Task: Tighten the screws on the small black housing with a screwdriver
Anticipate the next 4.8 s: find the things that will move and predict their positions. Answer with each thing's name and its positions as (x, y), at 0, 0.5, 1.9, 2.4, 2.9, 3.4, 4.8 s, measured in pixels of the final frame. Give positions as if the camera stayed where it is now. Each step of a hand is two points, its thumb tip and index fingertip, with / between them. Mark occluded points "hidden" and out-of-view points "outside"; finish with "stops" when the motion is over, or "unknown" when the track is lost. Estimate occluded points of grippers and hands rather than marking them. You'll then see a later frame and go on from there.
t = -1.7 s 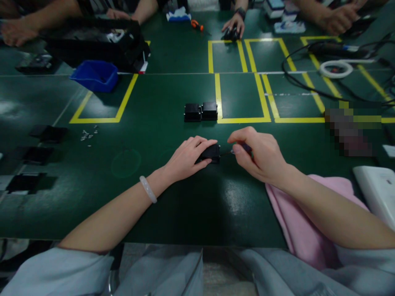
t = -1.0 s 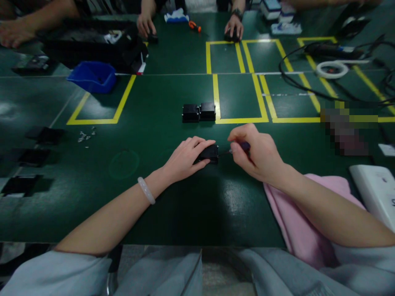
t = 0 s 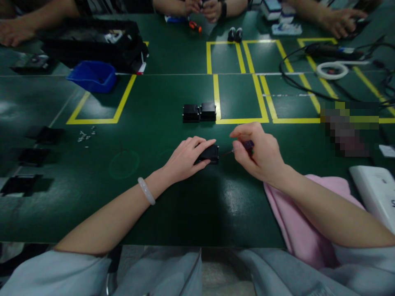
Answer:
purple-handled screwdriver: (242, 147) (243, 146) (245, 144) (238, 148) (237, 148) (236, 149) (244, 119)
left hand: (208, 160)/(215, 142) (209, 160)/(215, 141) (218, 155)/(214, 154) (92, 122)/(87, 122) unknown
right hand: (235, 143)/(231, 137) (237, 143)/(233, 138) (240, 139)/(238, 140) (235, 145)/(234, 142) (236, 146)/(234, 141) (235, 146)/(234, 141) (233, 120)/(239, 121)

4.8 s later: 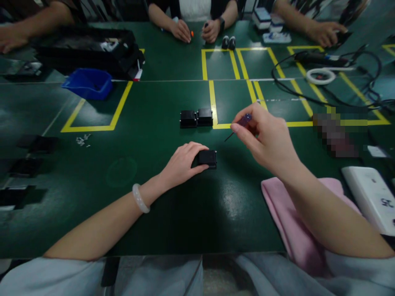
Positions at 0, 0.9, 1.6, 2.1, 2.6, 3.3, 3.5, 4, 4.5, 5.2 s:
purple-handled screwdriver: (239, 126) (230, 142) (231, 142) (231, 142) (229, 142) (228, 145) (228, 144) (227, 144) (227, 146) (227, 148)
right hand: (230, 128)/(236, 127) (220, 141)/(227, 142) (219, 144)/(226, 143) (219, 143)/(225, 144) (218, 146)/(222, 143) (222, 145)/(224, 142) (224, 143)/(224, 142) (223, 143)/(222, 141) (222, 143)/(224, 143) (224, 142)/(225, 142)

